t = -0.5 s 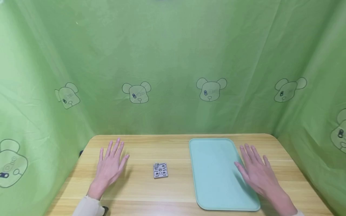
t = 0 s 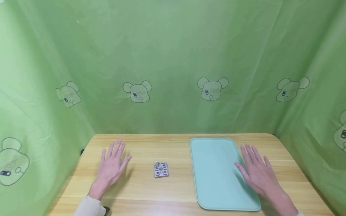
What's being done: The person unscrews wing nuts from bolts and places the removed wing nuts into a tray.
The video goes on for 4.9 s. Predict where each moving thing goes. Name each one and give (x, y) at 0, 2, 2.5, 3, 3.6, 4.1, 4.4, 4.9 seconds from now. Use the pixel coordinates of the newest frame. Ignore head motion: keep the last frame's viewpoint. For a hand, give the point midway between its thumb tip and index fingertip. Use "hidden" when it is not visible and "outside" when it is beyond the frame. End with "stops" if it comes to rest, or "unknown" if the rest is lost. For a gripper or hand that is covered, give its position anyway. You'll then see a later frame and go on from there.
mint green plastic tray: (223, 173) (221, 172) hidden hidden (207, 170) (206, 167) (202, 164) (193, 160)
square metal block with bolt: (161, 170) (161, 172) (160, 174) (157, 178) (158, 174) (156, 173) (154, 169) (157, 168)
silver wing nut: (157, 166) (155, 170) (154, 172) (153, 178) (156, 175) (157, 174) (157, 172) (160, 172)
left hand: (136, 149) (167, 172) (167, 173) (165, 176) (166, 172) (165, 171) (165, 168) (167, 167)
right hand: (247, 154) (265, 193) unknown

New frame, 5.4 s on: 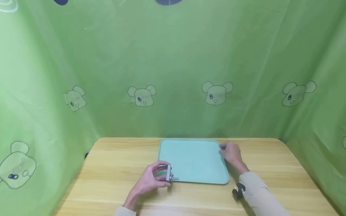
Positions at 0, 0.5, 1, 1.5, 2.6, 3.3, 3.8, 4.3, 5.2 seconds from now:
square metal block with bolt: (169, 173) (172, 171) (174, 166) (178, 161) (182, 162) (183, 164) (180, 163) (183, 165) (184, 167)
silver wing nut: (172, 178) (175, 176) (178, 170) (181, 165) (186, 167) (187, 169) (183, 167) (186, 169) (188, 172)
left hand: (178, 174) (181, 172) (183, 166) (187, 162) (191, 163) (192, 164) (190, 164) (191, 165) (193, 166)
right hand: (228, 148) (228, 148) (228, 145) (214, 151) (196, 165) (194, 167) (192, 168) (196, 171) (196, 168)

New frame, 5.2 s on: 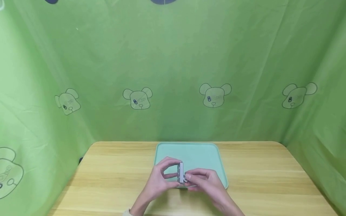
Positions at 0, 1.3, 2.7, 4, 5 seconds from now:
right hand: (194, 174) (193, 177) (194, 173) (193, 182) (195, 176)

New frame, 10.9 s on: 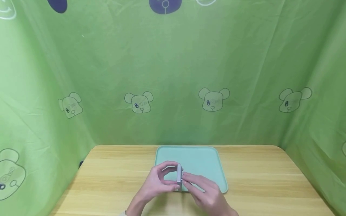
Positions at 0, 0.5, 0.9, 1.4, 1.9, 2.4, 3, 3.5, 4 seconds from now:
right hand: (193, 182) (192, 180) (195, 174) (193, 178) (191, 180) (194, 184) (195, 179) (195, 175) (194, 179)

